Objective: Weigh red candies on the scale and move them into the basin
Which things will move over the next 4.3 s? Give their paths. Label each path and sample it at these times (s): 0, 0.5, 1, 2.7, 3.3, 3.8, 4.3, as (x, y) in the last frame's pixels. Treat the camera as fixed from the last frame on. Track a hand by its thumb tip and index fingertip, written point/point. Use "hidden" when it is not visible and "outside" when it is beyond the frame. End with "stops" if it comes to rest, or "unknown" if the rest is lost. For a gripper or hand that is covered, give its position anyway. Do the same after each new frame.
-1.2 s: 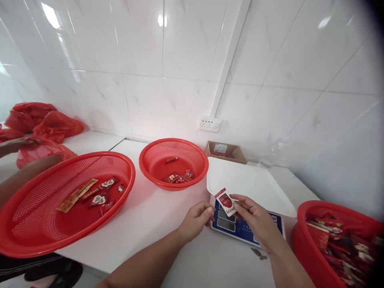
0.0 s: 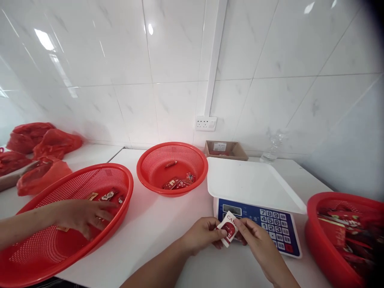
white candy packet with red picture: (228, 229) (250, 201) (245, 187) (234, 175) stops
left hand: (228, 230)/(223, 231) (228, 230)/(228, 231) (229, 232)/(228, 230) (237, 250)/(235, 240) (236, 249)/(233, 240) stops
right hand: (234, 219)/(232, 230) (251, 201)/(248, 198) (250, 192)/(258, 178) unknown

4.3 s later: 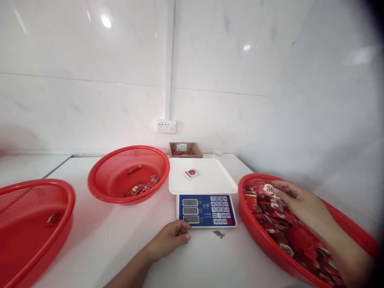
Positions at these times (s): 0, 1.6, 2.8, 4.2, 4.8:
long red candy packet with white label: (270, 190) (202, 178) stops
right hand: (272, 188)/(269, 185) (276, 230)/(267, 206) (288, 197)/(281, 194) (205, 171)/(203, 168) (183, 191)/(183, 182)

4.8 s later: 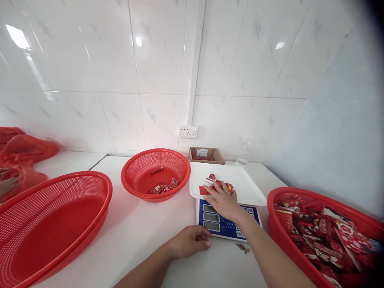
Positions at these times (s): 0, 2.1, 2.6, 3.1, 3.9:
square red candy packet: (205, 190) (211, 185) stops
red and white lettered candy packet: hidden hidden (307, 205) (296, 202) (216, 182)
right hand: (204, 195)/(204, 186) (304, 221)/(299, 226) (316, 203)/(308, 201) (308, 198)/(303, 199) (213, 195)/(214, 188)

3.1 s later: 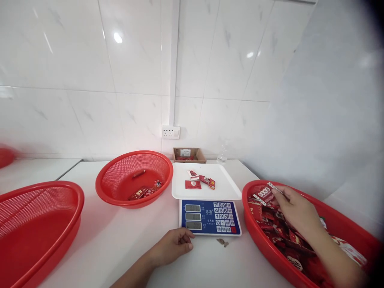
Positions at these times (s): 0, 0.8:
red and white lettered candy packet: (265, 194) (198, 182)
right hand: (273, 189)/(270, 191) (195, 195)/(196, 188)

